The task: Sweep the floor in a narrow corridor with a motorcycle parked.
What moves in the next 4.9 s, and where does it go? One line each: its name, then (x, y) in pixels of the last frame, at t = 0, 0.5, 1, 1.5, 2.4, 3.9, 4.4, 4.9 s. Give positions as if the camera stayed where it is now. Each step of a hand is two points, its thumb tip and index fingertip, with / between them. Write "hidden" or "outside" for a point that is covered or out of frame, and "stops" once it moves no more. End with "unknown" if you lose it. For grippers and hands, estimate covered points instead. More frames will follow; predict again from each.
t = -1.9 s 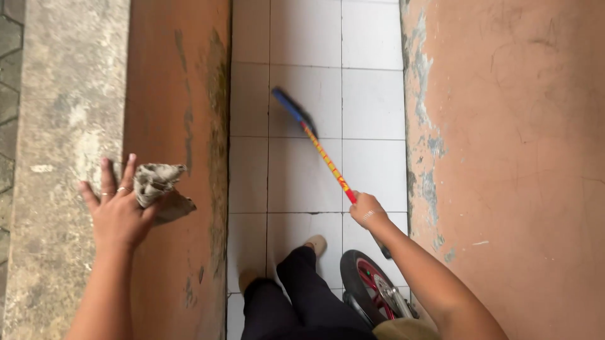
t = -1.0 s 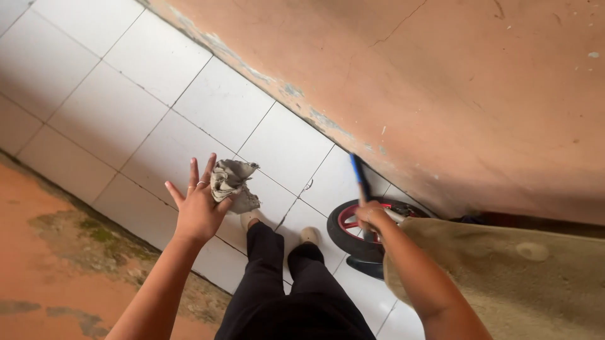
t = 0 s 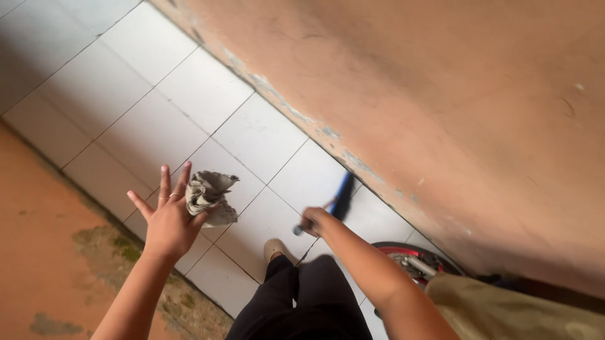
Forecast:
blue broom with red and yellow handle: (330, 204) (264, 120) (260, 80) (205, 87) (185, 80) (43, 162) (121, 203) (70, 161)
crumpled beige rag: (211, 195) (163, 181) (183, 131) (214, 233) (203, 269) outside outside outside
left hand: (215, 209)/(205, 181) (169, 191)/(161, 173) (192, 139)/(178, 127) (226, 234)/(218, 236) (210, 263)/(202, 269) outside outside outside
right hand: (301, 211)/(304, 212) (304, 150)/(304, 154) (302, 69)/(295, 73) (253, 70)/(236, 72) (205, 25)/(212, 15) (85, 131)/(93, 123) (146, 133)/(152, 135) (75, 96)/(79, 91)

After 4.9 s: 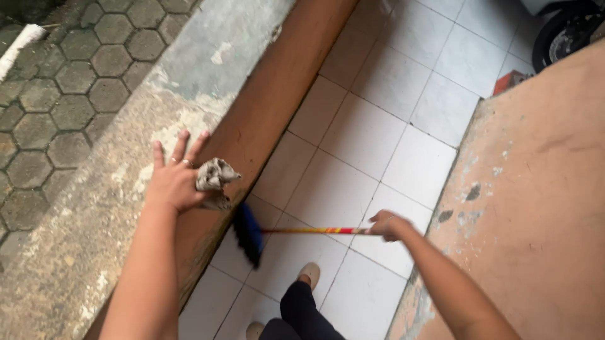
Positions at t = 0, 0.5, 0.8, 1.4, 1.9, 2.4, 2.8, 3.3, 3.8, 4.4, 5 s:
blue broom with red and yellow handle: (304, 230) (355, 121) (335, 203) (284, 264) (358, 139) (343, 172) (338, 196) (333, 209) (301, 214) (314, 204) (263, 290)
left hand: (212, 194)/(210, 172) (217, 191)/(218, 167) (219, 188)/(219, 164) (214, 190)/(212, 170) (216, 190)/(215, 165) (217, 195)/(218, 169) (217, 192)/(215, 169) (219, 192)/(211, 172) (216, 187)/(216, 166) (218, 191)/(217, 163) (216, 192)/(202, 180)
right hand: (366, 233)/(370, 221) (370, 174)/(376, 171) (417, 245)/(411, 246) (356, 258)/(357, 257) (383, 185)/(387, 186) (397, 205)/(397, 205) (401, 249)/(398, 242) (397, 248)/(396, 245) (352, 252)/(348, 249) (339, 250)/(338, 231) (309, 275)/(296, 271)

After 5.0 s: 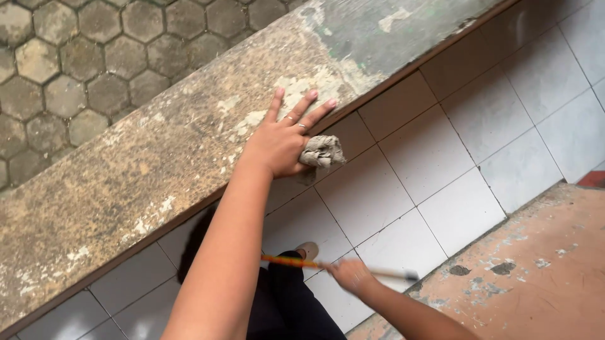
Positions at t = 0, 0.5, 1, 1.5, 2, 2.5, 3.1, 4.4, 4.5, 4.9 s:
blue broom with red and yellow handle: (282, 261) (401, 168) (366, 218) (406, 169) (419, 199) (345, 218) (394, 182) outside outside (424, 284)
crumpled beige rag: (321, 154) (317, 156) (317, 156) (317, 156) (320, 156) (314, 156) (313, 164) (453, 297) (462, 290) (489, 220)
left hand: (309, 168)/(299, 147) (304, 166)/(293, 150) (304, 169)/(308, 142) (301, 166)/(300, 143) (309, 170)/(312, 140) (305, 170)/(320, 141) (302, 178)/(315, 149) (460, 308)/(441, 291) (470, 301)/(455, 288) (496, 228)/(482, 221)
right hand: (331, 271)/(319, 261) (445, 185)/(434, 175) (426, 247)/(407, 230) (446, 186)/(437, 176) (474, 243)/(469, 246) (388, 236)/(387, 236) (412, 230)/(409, 229) outside outside (408, 249)/(409, 250)

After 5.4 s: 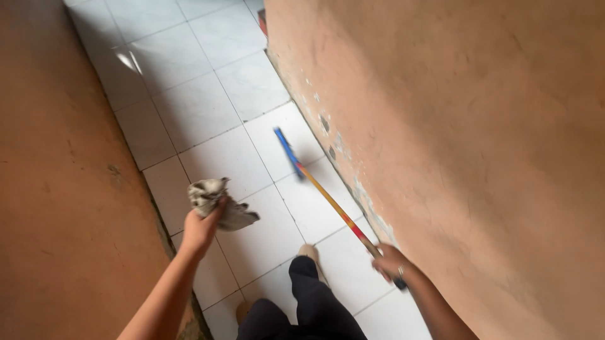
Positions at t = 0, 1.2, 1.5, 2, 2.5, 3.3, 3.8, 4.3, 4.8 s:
blue broom with red and yellow handle: (330, 199) (268, 75) (203, 61) (154, 55) (200, 108) (128, 45) (144, 180) (80, 60) (84, 41)
crumpled beige rag: (217, 201) (93, 84) (74, 134) (99, 110) (126, 82) (28, 122) (15, 164) outside outside
left hand: (221, 201)/(224, 203) (101, 79)/(109, 87) (79, 126)/(91, 138) (102, 102)/(109, 113) (127, 69)/(132, 83) (33, 124)/(14, 131) outside outside outside
right hand: (374, 263)/(368, 252) (280, 101)/(282, 99) (198, 77)/(203, 73) (220, 33)/(230, 41) (212, 61)/(213, 62) outside (165, 135)/(169, 132) (96, 7)/(104, 7) (129, 15)/(141, 21)

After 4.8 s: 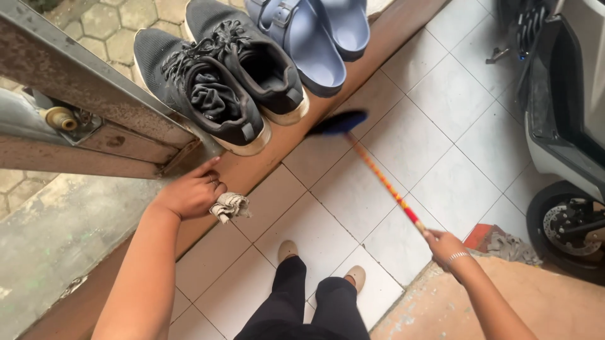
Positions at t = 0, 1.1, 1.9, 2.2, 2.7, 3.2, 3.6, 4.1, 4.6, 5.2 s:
blue broom with red and yellow handle: (381, 175) (422, 112) (516, 35) (466, 90) outside (547, 133) (538, 169) (541, 18) (524, 88) outside
crumpled beige rag: (229, 207) outside outside outside outside outside outside outside outside outside
left hand: (216, 192)/(214, 192) outside outside outside outside outside outside outside outside outside
right hand: (424, 232)/(424, 232) (477, 121)/(482, 123) (586, 56)/(579, 63) (528, 93)/(525, 94) (564, 16)/(565, 22) outside (539, 183)/(537, 192) (537, 58)/(535, 62) (499, 104)/(496, 108) outside

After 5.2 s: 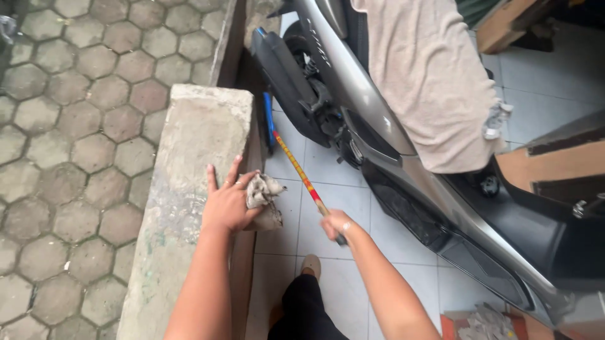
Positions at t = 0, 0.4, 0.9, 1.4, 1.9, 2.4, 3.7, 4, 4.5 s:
blue broom with red and yellow handle: (296, 166) (344, 211) (283, 128) (333, 209) (284, 129) (336, 198) (329, 196) (326, 284) (335, 300)
crumpled beige rag: (264, 197) (270, 192) (267, 187) (266, 189) (266, 183) (268, 184) (193, 305) outside outside
left hand: (264, 210)/(254, 185) (266, 206)/(258, 182) (269, 197)/(260, 174) (264, 200)/(255, 181) (265, 193)/(257, 171) (266, 195)/(258, 175) (198, 304)/(164, 312) (198, 338)/(188, 336) outside
right hand: (322, 224)/(318, 219) (385, 265)/(384, 249) (304, 169)/(305, 154) (372, 268)/(372, 250) (307, 167)/(304, 153) (373, 243)/(370, 226) (370, 220)/(360, 211) (381, 274)/(375, 273) (375, 280)/(367, 273)

